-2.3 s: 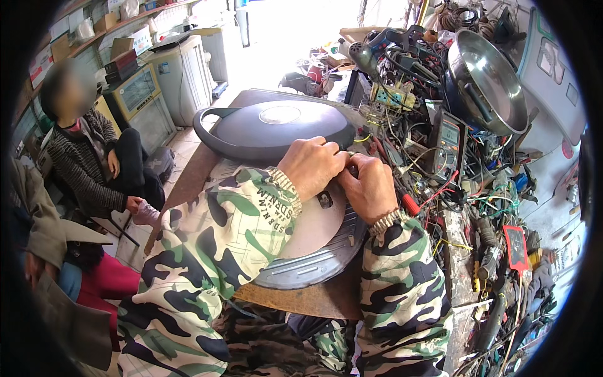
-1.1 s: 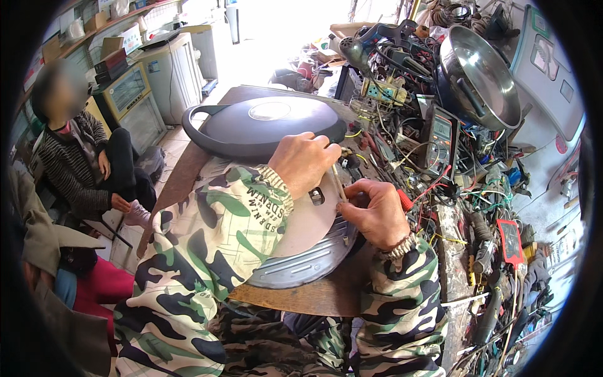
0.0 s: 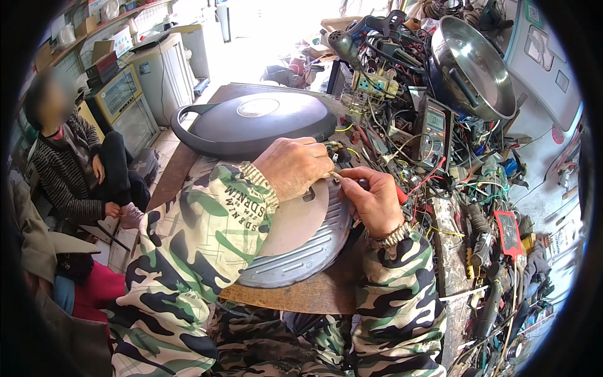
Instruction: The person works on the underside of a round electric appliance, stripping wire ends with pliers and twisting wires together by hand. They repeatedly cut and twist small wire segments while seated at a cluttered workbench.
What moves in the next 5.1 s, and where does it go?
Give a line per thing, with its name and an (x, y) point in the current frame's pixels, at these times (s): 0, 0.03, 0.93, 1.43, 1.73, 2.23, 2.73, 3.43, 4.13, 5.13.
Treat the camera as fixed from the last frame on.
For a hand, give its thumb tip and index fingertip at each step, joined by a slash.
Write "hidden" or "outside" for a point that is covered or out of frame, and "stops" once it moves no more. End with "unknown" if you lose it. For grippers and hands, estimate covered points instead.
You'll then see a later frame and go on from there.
short blue wire with white sleeving: (335, 176) (336, 176) (331, 175) (330, 173) (328, 173) (331, 175) (328, 169) (335, 175) (322, 155) (332, 160)
left hand: (323, 174)/(325, 167) (323, 175)/(325, 168) (317, 173)/(321, 171) (319, 172)/(323, 168) (314, 172)/(318, 170) (319, 175)/(323, 172) (314, 168)/(320, 162) (313, 162)/(318, 157) (309, 157)/(313, 154) (319, 160)/(324, 154)
right hand: (341, 179)/(337, 182) (340, 179)/(337, 180) (336, 178)/(338, 179) (334, 175)/(337, 175) (330, 179)/(333, 175) (337, 178)/(337, 175) (339, 169)/(343, 173) (345, 163)/(348, 160) (318, 160)/(321, 161) (330, 162)/(335, 165)

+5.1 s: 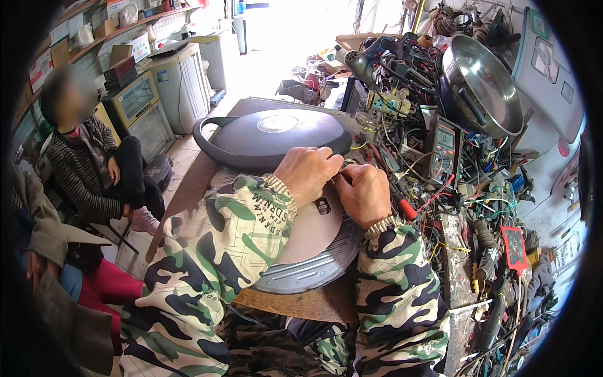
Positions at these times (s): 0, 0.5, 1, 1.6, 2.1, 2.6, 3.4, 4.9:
short blue wire with white sleeving: (337, 173) (324, 173) (328, 175) (324, 178) (325, 174) (335, 187) (324, 178) (330, 177)
left hand: (324, 174)/(329, 168) (312, 173)/(317, 166) (316, 173)/(318, 167) (309, 172)/(314, 166) (314, 170)/(318, 165) stops
right hand: (336, 175)/(340, 178) (325, 175)/(332, 180) (330, 179)/(339, 185) (327, 182)/(333, 186) (329, 175)/(335, 186) (326, 172)/(327, 190) (325, 179)/(334, 187) (331, 184)/(341, 191)

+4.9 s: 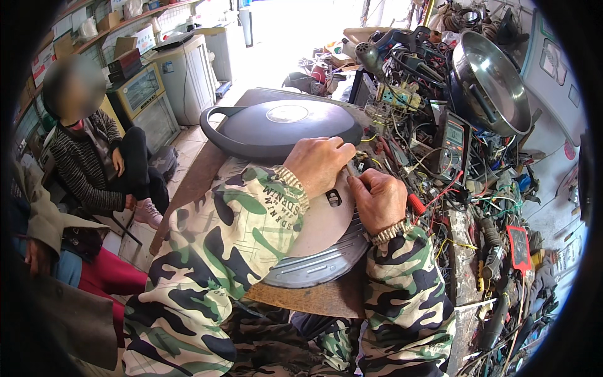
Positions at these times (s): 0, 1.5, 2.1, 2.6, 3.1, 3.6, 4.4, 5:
short blue wire with white sleeving: (351, 172) (349, 174) (348, 170) (348, 174) (351, 184) (358, 186) (347, 191) (348, 182)
left hand: (337, 163)/(341, 158) (337, 165)/(341, 161) (338, 165)/(340, 162) (337, 165)/(340, 161) (337, 164)/(338, 161) (339, 165)/(339, 158) (348, 180)/(342, 192) (353, 175)/(343, 190)
right hand: (351, 178)/(360, 186) (354, 181)/(360, 181) (349, 171)/(351, 175) (351, 177)/(356, 185) (357, 192)/(360, 196) (364, 210)/(365, 205) (355, 201)/(354, 192) (354, 201)/(355, 195)

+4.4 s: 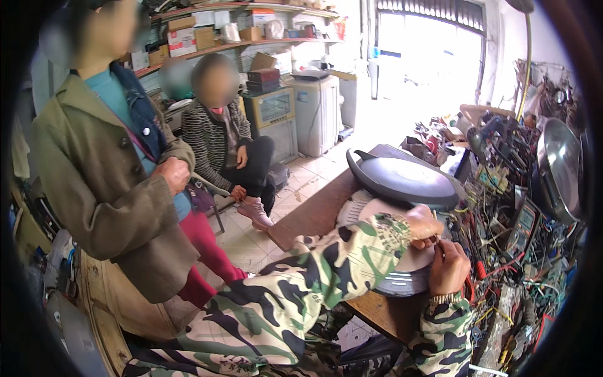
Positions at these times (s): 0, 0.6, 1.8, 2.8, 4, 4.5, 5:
short blue wire with white sleeving: (438, 239) (441, 232) (432, 226) hidden (441, 230) (445, 230) (446, 225)
left hand: (441, 231)/(434, 240) (446, 229)/(435, 239) (431, 213)/(426, 223) (442, 211)/(434, 213) (442, 215)/(434, 216) (443, 218)/(434, 220) (444, 221)/(436, 222)
right hand: (441, 247)/(442, 241) (440, 248)/(442, 244) (431, 239)/(434, 240) (438, 244)/(441, 246) (441, 243)/(443, 247) stops

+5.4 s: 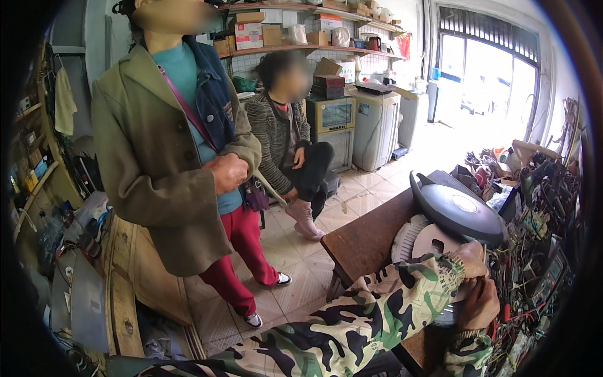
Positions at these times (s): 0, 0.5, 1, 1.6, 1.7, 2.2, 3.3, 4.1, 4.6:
short blue wire with white sleeving: (485, 264) (487, 267) (488, 268) (478, 268) (480, 268) (471, 270) stops
left hand: (484, 273)/(475, 275) (486, 274)/(475, 268) (489, 268)/(479, 269) (486, 262)/(480, 269) (486, 261)/(480, 269) (477, 256)/(470, 268) (480, 264)/(467, 272) (477, 257)/(466, 268) (481, 252)/(470, 264)
right hand: (482, 282)/(482, 284) (483, 282)/(484, 282) (483, 284)/(485, 278) (475, 282)/(476, 287) (475, 282)/(476, 287) (464, 287)/(467, 288) (465, 288)/(468, 289) (469, 289)/(470, 290) (472, 287)/(472, 292)

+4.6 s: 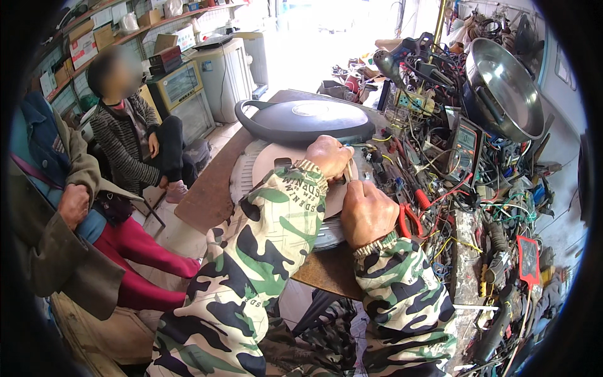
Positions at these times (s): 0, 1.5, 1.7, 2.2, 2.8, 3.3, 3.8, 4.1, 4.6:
short blue wire with white sleeving: (350, 171) (354, 173) (350, 173) (348, 173) (351, 169) (332, 178) (323, 175) (321, 172) (317, 165)
red-handled pliers: (406, 214) (406, 214) (406, 214) (406, 214) (406, 214) (403, 211) (406, 203) (417, 192) (377, 158)
left hand: (351, 150)/(344, 166) (349, 150)/(348, 164) (350, 152)/(347, 165) (348, 157)/(343, 168) (355, 156)/(351, 166) (344, 162)/(342, 167) (336, 153)/(336, 157) (337, 153)/(340, 159) (333, 149)/(339, 153)
right hand: (353, 190)/(355, 195) (355, 193)/(357, 197) (353, 193)/(355, 198) (351, 194)/(352, 197) (352, 192)/(357, 197) (395, 205)/(416, 211) (401, 210)/(418, 207) (419, 196)/(424, 198) (383, 174)/(387, 174)

